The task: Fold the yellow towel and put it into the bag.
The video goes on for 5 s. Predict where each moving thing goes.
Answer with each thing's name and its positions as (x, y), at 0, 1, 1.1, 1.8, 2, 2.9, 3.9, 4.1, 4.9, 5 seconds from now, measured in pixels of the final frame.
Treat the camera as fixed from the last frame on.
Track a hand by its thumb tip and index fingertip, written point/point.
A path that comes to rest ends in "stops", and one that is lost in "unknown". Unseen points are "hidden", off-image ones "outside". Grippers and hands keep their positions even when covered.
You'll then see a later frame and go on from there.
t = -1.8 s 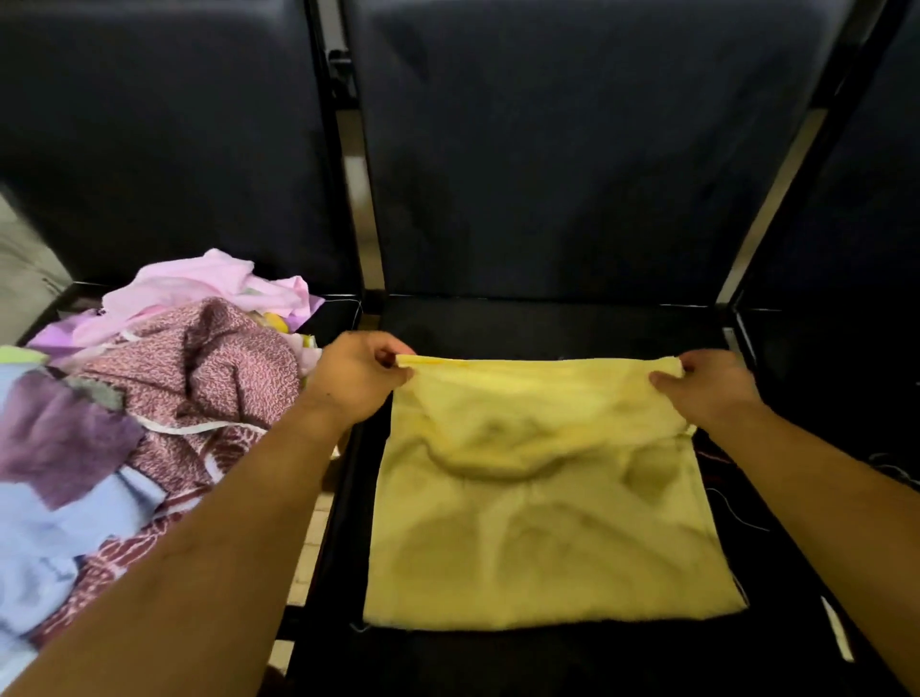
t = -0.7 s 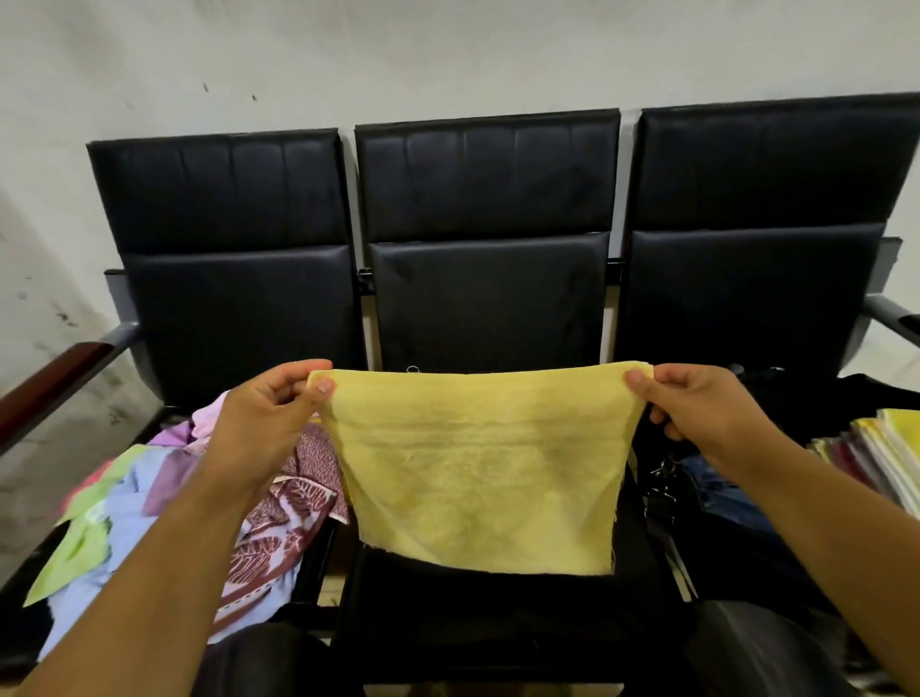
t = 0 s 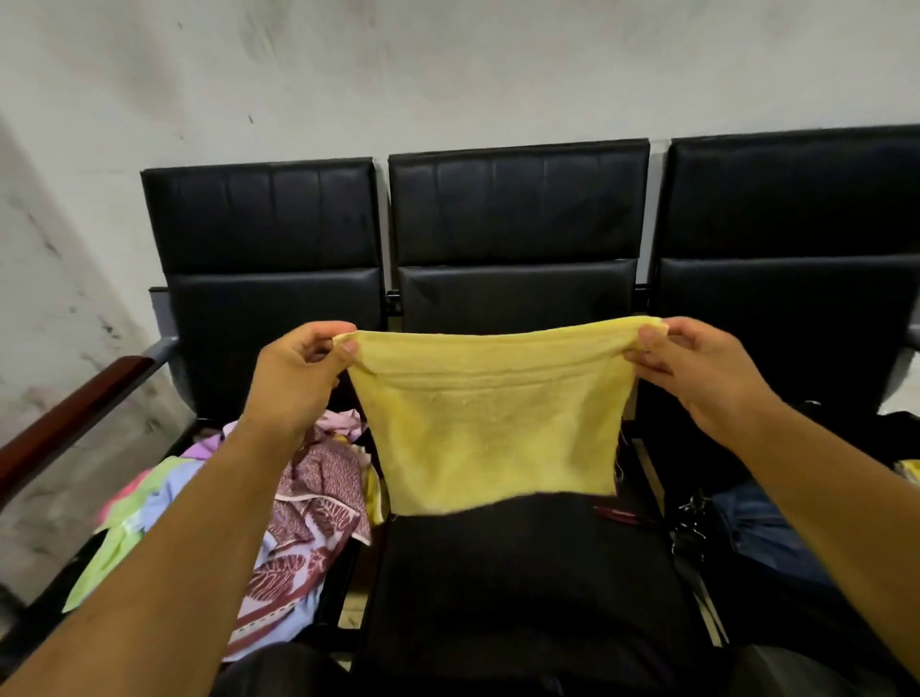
yellow towel: (497, 417) (522, 591) (520, 582) (518, 555) (511, 560) (479, 553) (439, 553) stops
left hand: (352, 345)/(354, 329) (404, 563)/(408, 551) (407, 546)/(410, 535) (428, 529)/(417, 505) (530, 626)/(521, 575) (453, 565)/(457, 557) (413, 568)/(405, 538) (415, 569)/(407, 539) (422, 593)/(405, 537) (419, 592)/(396, 531)
right hand: (643, 331)/(637, 332) (637, 568)/(642, 570) (630, 554)/(634, 557) (609, 543)/(626, 544) (612, 602)/(654, 618) (565, 543)/(566, 542) (498, 618)/(504, 608) (513, 608)/(510, 608) (502, 611)/(497, 603) (500, 619)/(495, 607)

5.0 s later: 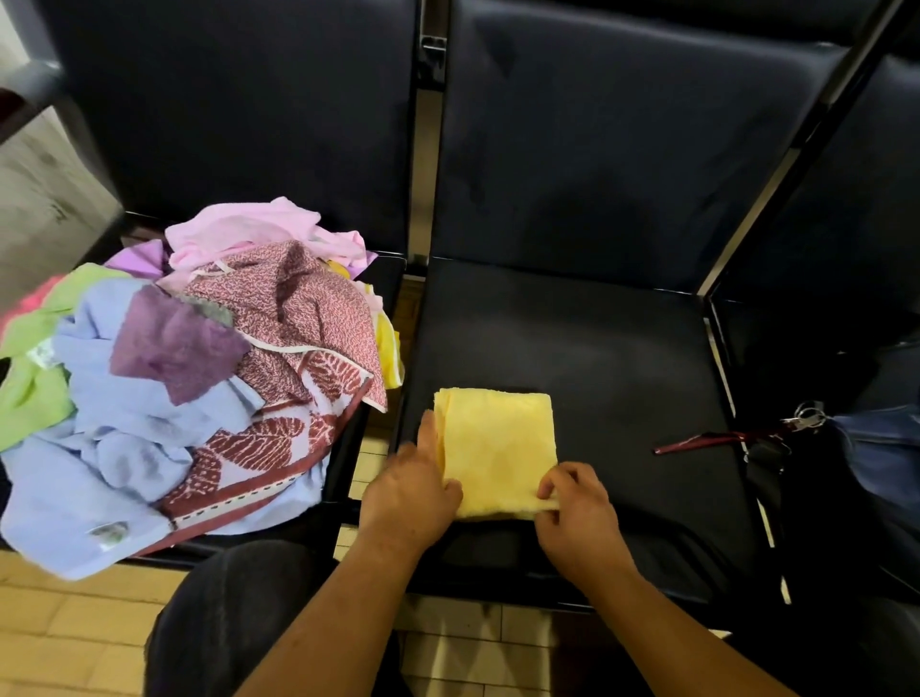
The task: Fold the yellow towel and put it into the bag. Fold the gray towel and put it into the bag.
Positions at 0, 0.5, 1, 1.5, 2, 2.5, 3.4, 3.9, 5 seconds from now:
yellow towel: (496, 451) (503, 453) (829, 466) outside outside outside outside outside hidden
small gray and purple towel: (178, 341) (178, 341) (178, 341) (178, 341) (178, 341) (178, 341) (178, 341) (178, 341) (196, 334)
left hand: (453, 477)/(425, 404) (486, 477)/(473, 424) (698, 428)/(687, 430) outside outside outside outside outside (207, 383)/(173, 357)
right hand: (544, 510)/(541, 498) (527, 447)/(522, 447) (812, 466)/(788, 423) outside outside outside outside outside (327, 403)/(311, 388)

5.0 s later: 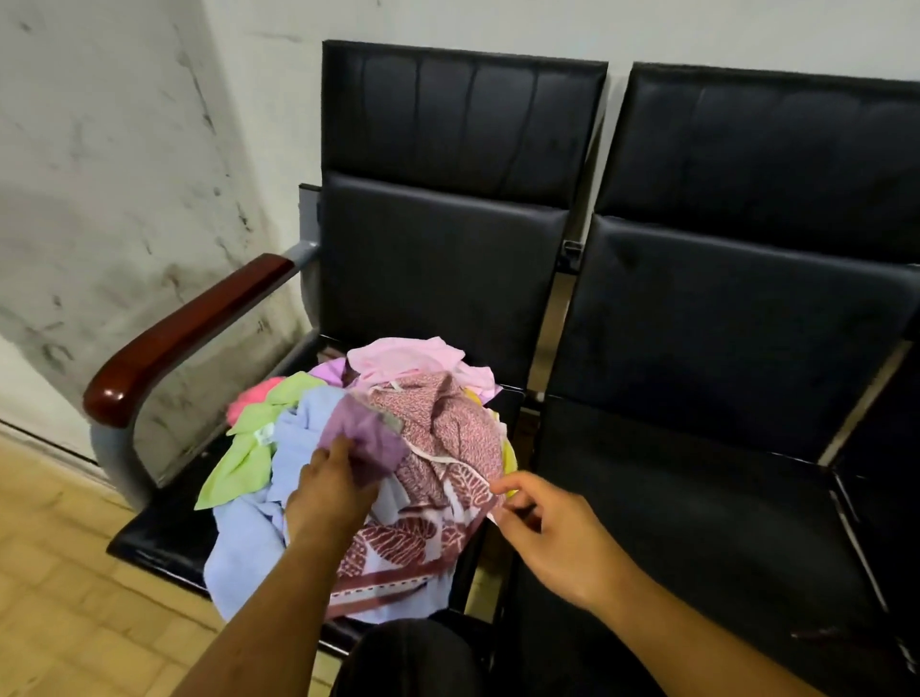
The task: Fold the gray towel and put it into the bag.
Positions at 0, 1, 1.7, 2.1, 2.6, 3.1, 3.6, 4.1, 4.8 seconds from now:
small gray and purple towel: (362, 435) (690, 593) (783, 630) (737, 608) (720, 558) (682, 693) (673, 662) (712, 661) (677, 592)
left hand: (381, 478)/(360, 452) (706, 530)/(717, 542) (806, 641)/(783, 621) (724, 578)/(707, 582) (667, 538)/(675, 537) outside (621, 643)/(609, 645) (657, 571)/(666, 569) (618, 564)/(627, 562)
right hand: (497, 511)/(487, 496) (724, 577)/(716, 553) (788, 560)/(787, 590) (805, 549)/(794, 571) (812, 573)/(805, 556) outside outside (843, 624)/(852, 637) (780, 601)/(785, 600)

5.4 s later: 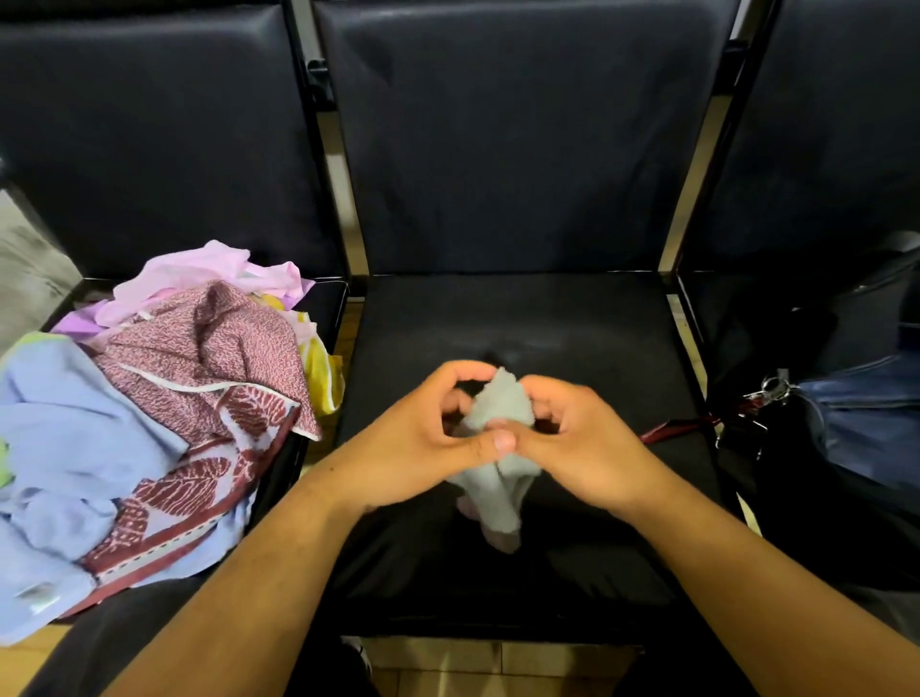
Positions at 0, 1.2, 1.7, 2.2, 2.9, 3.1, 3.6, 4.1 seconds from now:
small gray and purple towel: (497, 460) (508, 399) (512, 303) (498, 490) (496, 467) (496, 465) (493, 467) (490, 461)
left hand: (512, 438)/(504, 377) (465, 416)/(473, 407) (442, 337)/(447, 318) (463, 548)/(441, 540) (455, 444)/(443, 450) (458, 434)/(442, 434) (457, 435)/(454, 430) (458, 435)/(460, 425)
right hand: (490, 425)/(492, 413) (549, 399)/(544, 384) (579, 323)/(582, 329) (543, 557)/(554, 558) (537, 449)/(540, 456) (538, 439)/(536, 439) (526, 449)/(525, 447) (525, 443)/(530, 438)

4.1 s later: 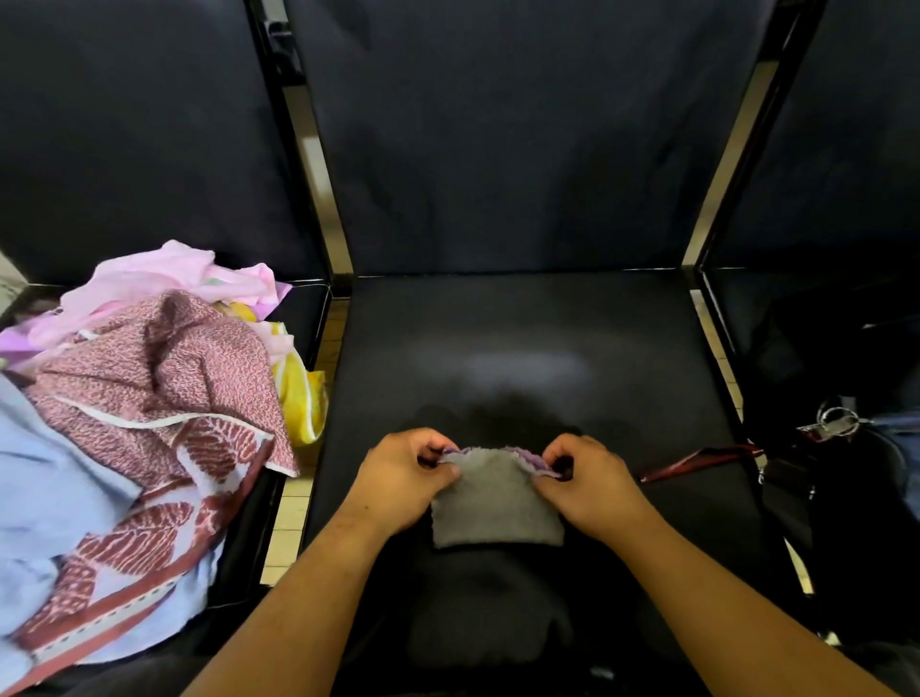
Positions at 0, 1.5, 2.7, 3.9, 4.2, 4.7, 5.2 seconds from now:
small gray and purple towel: (496, 497) (510, 482) (507, 489) (522, 492) (520, 489) (498, 504) (479, 508)
left hand: (459, 468)/(460, 457) (477, 515)/(465, 489) (486, 537)/(485, 526) (518, 540)/(524, 473) (517, 532)/(527, 468) (468, 518)/(477, 471) (458, 462)/(455, 431)
right hand: (535, 474)/(541, 469) (584, 467)/(578, 456) (560, 504)/(566, 509) (543, 493)/(559, 496) (539, 501)/(555, 491) (532, 490)/(526, 485) (482, 508)/(465, 491)

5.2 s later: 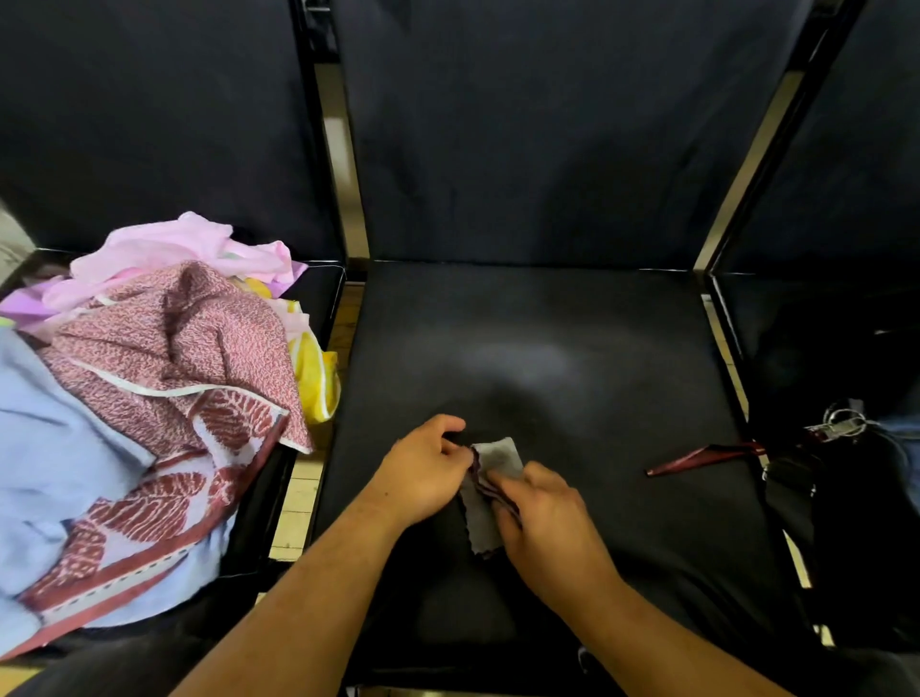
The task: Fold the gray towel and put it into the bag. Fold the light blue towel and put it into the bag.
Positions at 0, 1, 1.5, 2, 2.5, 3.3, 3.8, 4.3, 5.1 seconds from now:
small gray and purple towel: (490, 492) (483, 487) (492, 495) (658, 506) outside outside outside hidden hidden
left hand: (472, 446)/(468, 416) (458, 452)/(461, 442) (464, 463)/(460, 463) (624, 470)/(638, 464) outside outside outside outside (216, 517)/(219, 487)
right hand: (494, 491)/(477, 475) (491, 523)/(479, 518) (504, 512)/(525, 506) (674, 525)/(668, 505) outside outside outside outside (363, 479)/(344, 476)

